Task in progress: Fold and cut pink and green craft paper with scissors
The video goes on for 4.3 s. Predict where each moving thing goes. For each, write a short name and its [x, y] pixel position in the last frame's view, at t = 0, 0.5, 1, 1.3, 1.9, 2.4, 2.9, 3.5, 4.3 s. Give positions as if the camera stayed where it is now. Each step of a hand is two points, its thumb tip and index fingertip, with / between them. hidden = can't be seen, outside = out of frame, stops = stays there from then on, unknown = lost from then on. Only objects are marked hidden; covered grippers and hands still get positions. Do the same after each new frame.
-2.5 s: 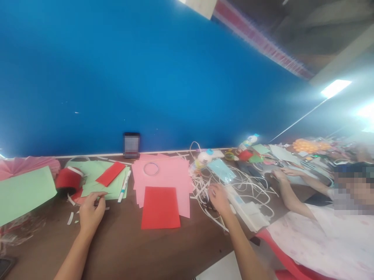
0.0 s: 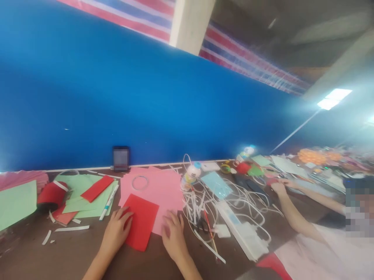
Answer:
red paper square: [138, 222] [124, 206] [112, 200] [108, 202] [105, 205] [93, 207] [110, 209] [102, 207] [97, 197]
large pink paper sheet: [157, 198] [144, 193] stops
white marker with teal band: [109, 202] [109, 202] [109, 202] [109, 202] [109, 202] [106, 201] [108, 184] stops
thin wooden stick: hidden hidden hidden [126, 187] [100, 172] [107, 171] stops
left hand: [129, 218]/[134, 212] [125, 218]/[130, 217] [127, 219]/[131, 220] [127, 219]/[132, 219] [128, 218]/[133, 218] [123, 216]/[128, 214] [125, 214]/[129, 210] [120, 210]/[123, 203] [115, 201]/[118, 197]
right hand: [166, 222]/[162, 214] [155, 174]/[149, 172] unknown

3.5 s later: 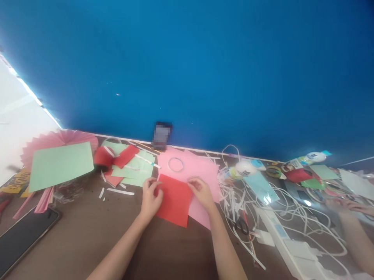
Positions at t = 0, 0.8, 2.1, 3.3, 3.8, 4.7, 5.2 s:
red paper square: [174, 200] [170, 192] [177, 183] [177, 179] [178, 179] [177, 185] [177, 184]
left hand: [159, 189]/[162, 184] [157, 181]/[158, 177] [165, 193]/[168, 189] [164, 186]/[164, 189] [163, 184]/[162, 188] [164, 184]/[161, 179] [163, 185]/[163, 180]
right hand: [189, 183]/[188, 183] [188, 195]/[185, 188] [191, 188]/[194, 186] [191, 187]/[189, 183] [191, 187]/[192, 190] [192, 186]/[201, 194] [191, 186]/[200, 194]

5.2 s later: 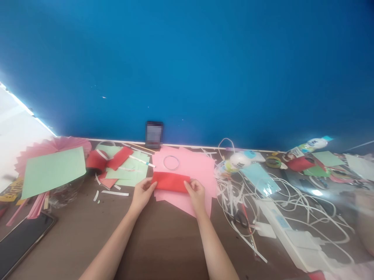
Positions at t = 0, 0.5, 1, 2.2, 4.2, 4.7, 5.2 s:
red paper square: [171, 182] [172, 181] [172, 180] [150, 170] stops
large pink paper sheet: [183, 173] [183, 173] [183, 173] [185, 181] stops
left hand: [157, 183]/[157, 179] [155, 181]/[155, 177] [150, 178]/[157, 181] [143, 180]/[139, 169] [164, 197]/[170, 194] [162, 194]/[169, 192] [162, 193]/[168, 191]
right hand: [186, 182]/[195, 190] [186, 182]/[192, 180] [194, 180]/[193, 175] [210, 182]/[209, 179] unknown

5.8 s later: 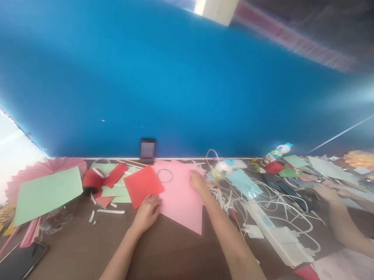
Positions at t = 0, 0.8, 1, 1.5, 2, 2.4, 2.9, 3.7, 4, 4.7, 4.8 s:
red paper square: [144, 186] [144, 186] [143, 186] [158, 177] [154, 180] [156, 188] [154, 189] [157, 181] [159, 187] stops
left hand: [157, 206]/[163, 203] [157, 206]/[164, 203] [156, 205]/[163, 203] [145, 196]/[149, 188] [135, 185]/[135, 178] [145, 184]/[146, 176] [144, 184]/[144, 175] [146, 182]/[146, 174] [146, 184]/[142, 172] [148, 185]/[148, 177] [148, 185]/[149, 179]
right hand: [194, 176]/[190, 170] [190, 191]/[186, 186] [165, 185]/[162, 180] [170, 181]/[173, 174] [170, 186]/[169, 184] [172, 191]/[166, 183] [170, 189]/[168, 185] [171, 184]/[173, 185] [175, 181]/[173, 184] [172, 183]/[172, 179] [173, 182]/[173, 179]

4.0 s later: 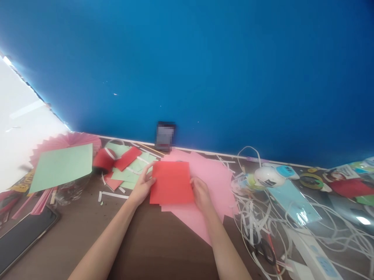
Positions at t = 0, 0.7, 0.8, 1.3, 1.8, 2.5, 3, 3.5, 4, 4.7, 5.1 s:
red paper square: [172, 183] [171, 184] [171, 185] [176, 193] [176, 194] [176, 195] [175, 199] stops
left hand: [157, 177]/[155, 162] [160, 179]/[161, 169] [160, 179]/[162, 171] [159, 180]/[162, 174] [166, 189]/[169, 183] [167, 191]/[170, 188] [168, 192]/[170, 190] [168, 193]/[170, 190] [165, 188]/[169, 188] [143, 172]/[132, 164] [143, 171]/[132, 163]
right hand: [193, 180]/[191, 183] [189, 181]/[190, 176] [191, 180]/[191, 176] [191, 180]/[192, 175] [193, 184]/[190, 176] [197, 177]/[197, 175] stops

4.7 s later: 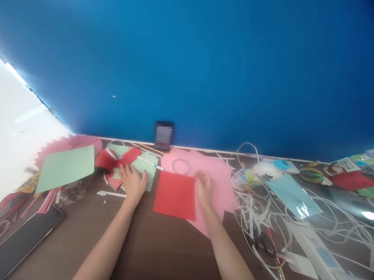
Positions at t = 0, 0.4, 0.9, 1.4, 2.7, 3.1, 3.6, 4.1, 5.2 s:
red paper square: [175, 195] [175, 195] [175, 195] [175, 195] [129, 151] [124, 153] stops
coiled wire ring: [181, 166] [181, 166] [181, 166] [181, 166] [183, 168] [167, 162] [141, 167] stops
left hand: [144, 171]/[133, 164] [143, 170]/[132, 163] [134, 168]/[134, 160] [139, 168]/[135, 160] [137, 169]/[121, 162] [166, 200]/[172, 200] [167, 195]/[175, 194] [173, 195]/[169, 200] [174, 201]/[176, 199]
right hand: [196, 176]/[198, 171] [197, 176]/[198, 171] [197, 176]/[198, 171] [197, 176]/[197, 172] [193, 181]/[190, 172] [171, 173]/[165, 168] [185, 222]/[187, 203] [210, 205]/[204, 197] [191, 207]/[188, 198]

